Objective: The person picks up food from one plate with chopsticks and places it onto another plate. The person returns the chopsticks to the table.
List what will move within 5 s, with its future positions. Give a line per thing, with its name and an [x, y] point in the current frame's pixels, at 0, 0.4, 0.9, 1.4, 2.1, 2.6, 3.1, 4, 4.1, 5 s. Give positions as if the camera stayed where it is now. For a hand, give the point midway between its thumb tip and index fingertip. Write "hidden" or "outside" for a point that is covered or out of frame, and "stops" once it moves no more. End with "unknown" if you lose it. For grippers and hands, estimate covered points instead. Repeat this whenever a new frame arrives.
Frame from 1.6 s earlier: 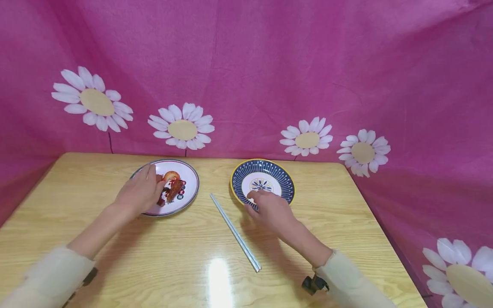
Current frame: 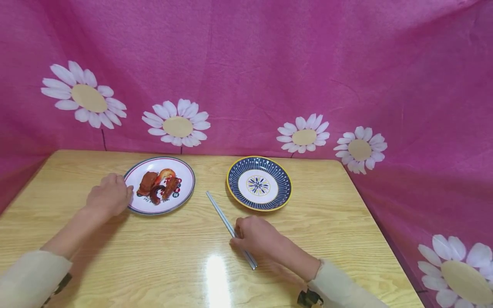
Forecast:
pair of pale blue chopsticks: [231, 230] [231, 230] [231, 230] [231, 231] [231, 229] [231, 228] [236, 221] [232, 212] stops
right hand: [240, 235] [241, 236] [241, 237] [242, 237] [243, 236] [243, 234] [245, 226] [236, 218] [236, 219] [232, 218]

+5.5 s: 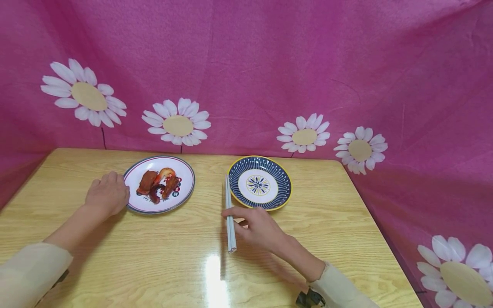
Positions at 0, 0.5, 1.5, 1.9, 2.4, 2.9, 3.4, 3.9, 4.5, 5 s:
pair of pale blue chopsticks: [230, 214] [232, 212] [235, 203] [232, 199] [226, 195] [218, 190] [210, 188] [203, 188] [199, 186] [198, 185]
right hand: [233, 216] [232, 214] [235, 203] [234, 196] [229, 191] [224, 185] [219, 182] [213, 181] [207, 181] [207, 178]

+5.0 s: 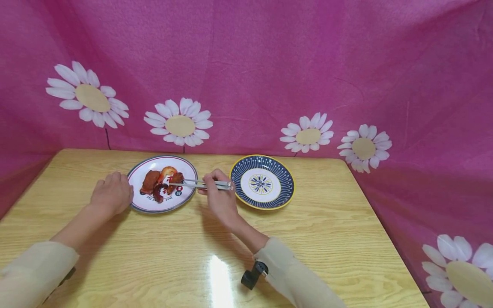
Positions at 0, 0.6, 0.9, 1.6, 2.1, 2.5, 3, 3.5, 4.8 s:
pair of pale blue chopsticks: [200, 184] [200, 182] [201, 182] [203, 181] [205, 182] [214, 180] [231, 177] [247, 177] [270, 182]
brown chicken drumstick: [175, 181] [175, 180] [176, 177] [177, 175] [177, 175] [184, 173] [199, 167] [216, 164] [240, 169]
right hand: [209, 177] [208, 175] [207, 174] [209, 174] [212, 174] [220, 173] [236, 171] [251, 170] [274, 175]

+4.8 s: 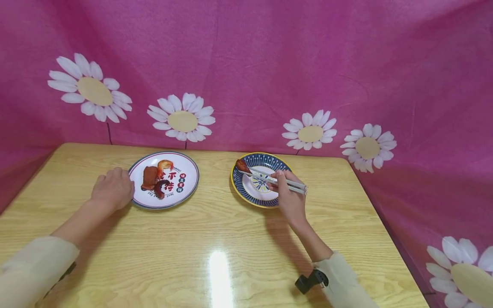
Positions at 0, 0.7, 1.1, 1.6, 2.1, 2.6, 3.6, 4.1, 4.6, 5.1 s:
pair of pale blue chopsticks: [273, 180] [276, 183] [278, 183] [279, 181] [282, 178] [271, 177] [231, 181] [214, 185] [206, 187] [197, 188]
right hand: [277, 173] [280, 175] [281, 175] [284, 173] [286, 170] [273, 169] [236, 173] [222, 176] [211, 177] [204, 177]

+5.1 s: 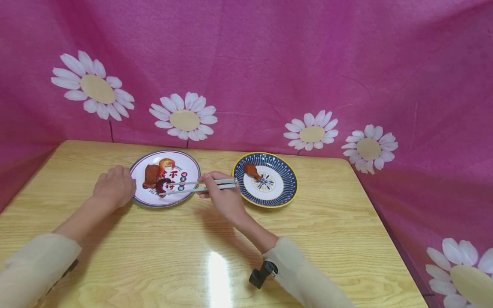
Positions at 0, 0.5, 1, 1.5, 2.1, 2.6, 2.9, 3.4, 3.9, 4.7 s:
pair of pale blue chopsticks: [199, 187] [194, 188] [192, 188] [195, 186] [204, 186] [206, 186] [203, 186] [204, 184] [206, 183] [213, 180]
dark red curled food piece: [161, 185] [161, 185] [161, 185] [164, 182] [174, 181] [175, 182] [175, 182] [176, 179] [180, 179] [184, 175]
right hand: [206, 176] [201, 178] [197, 178] [201, 177] [209, 178] [211, 177] [209, 175] [210, 176] [211, 175] [217, 172]

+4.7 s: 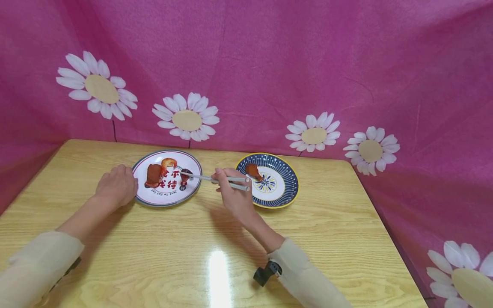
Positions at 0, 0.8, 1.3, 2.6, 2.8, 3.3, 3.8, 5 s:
pair of pale blue chopsticks: [214, 180] [237, 174] [252, 174] [275, 183] [277, 183] [279, 186] [280, 186] [266, 180]
dark red curled food piece: [186, 175] [205, 166] [219, 165] [242, 174] [244, 176] stops
right hand: [219, 172] [242, 167] [255, 167] [278, 176] [278, 177] [280, 179] [282, 180] [266, 172]

